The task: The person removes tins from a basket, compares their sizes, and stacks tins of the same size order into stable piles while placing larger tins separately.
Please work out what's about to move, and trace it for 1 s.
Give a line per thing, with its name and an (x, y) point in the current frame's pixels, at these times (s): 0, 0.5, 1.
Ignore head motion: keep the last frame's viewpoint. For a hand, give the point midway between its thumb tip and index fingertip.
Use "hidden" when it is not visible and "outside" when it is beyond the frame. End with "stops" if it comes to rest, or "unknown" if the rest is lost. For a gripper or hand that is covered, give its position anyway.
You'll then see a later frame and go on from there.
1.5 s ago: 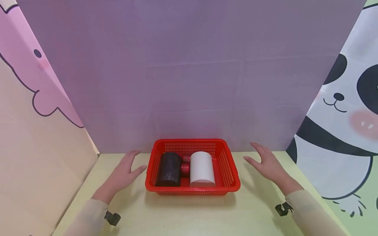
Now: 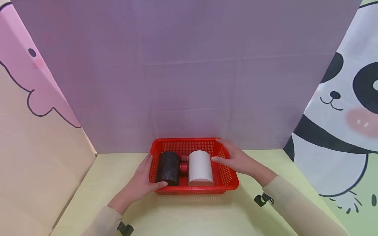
right hand: (221, 148) (209, 150) (203, 151)

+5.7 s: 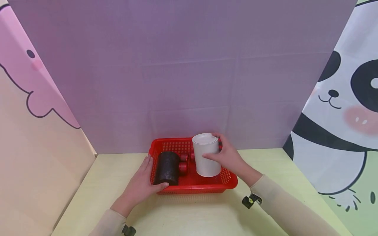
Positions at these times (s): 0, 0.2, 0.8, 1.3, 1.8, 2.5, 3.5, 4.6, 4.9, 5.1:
large white tin: (207, 155) (212, 148) (231, 134) (241, 131) (243, 133) (239, 138) (236, 145) stops
right hand: (215, 143) (222, 138) (242, 126) (250, 124) (251, 127) (248, 133) (244, 139) stops

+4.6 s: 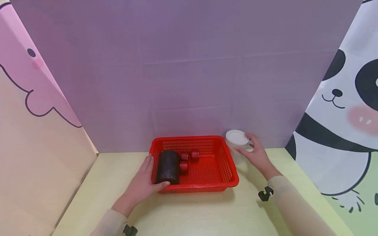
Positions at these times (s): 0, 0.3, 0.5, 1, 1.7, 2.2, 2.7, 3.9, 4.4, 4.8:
right hand: (245, 140) (245, 139) (244, 138) (239, 138) (211, 146) (203, 146) (202, 150) (200, 158) stops

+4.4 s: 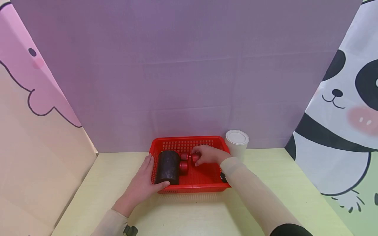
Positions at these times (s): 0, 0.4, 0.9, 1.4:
small red tin: (195, 157) (195, 155) (196, 148) (203, 141)
right hand: (200, 159) (200, 156) (202, 148) (206, 141)

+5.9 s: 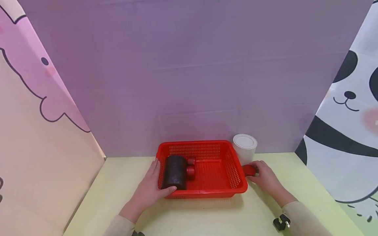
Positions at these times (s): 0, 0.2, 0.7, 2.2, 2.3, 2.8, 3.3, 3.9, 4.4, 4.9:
right hand: (253, 170) (254, 170) (257, 165) (229, 152) (225, 153) (209, 156) (198, 160) (197, 161) (196, 167) (195, 172)

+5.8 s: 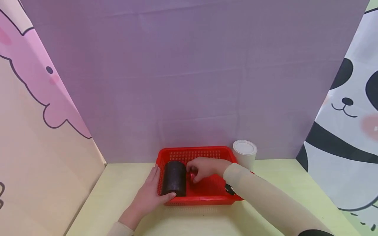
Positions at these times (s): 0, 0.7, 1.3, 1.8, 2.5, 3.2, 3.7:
small red tin: (193, 174) (214, 162) (248, 161) (254, 168) (251, 171) stops
right hand: (198, 175) (220, 161) (253, 160) (259, 166) (257, 169) stops

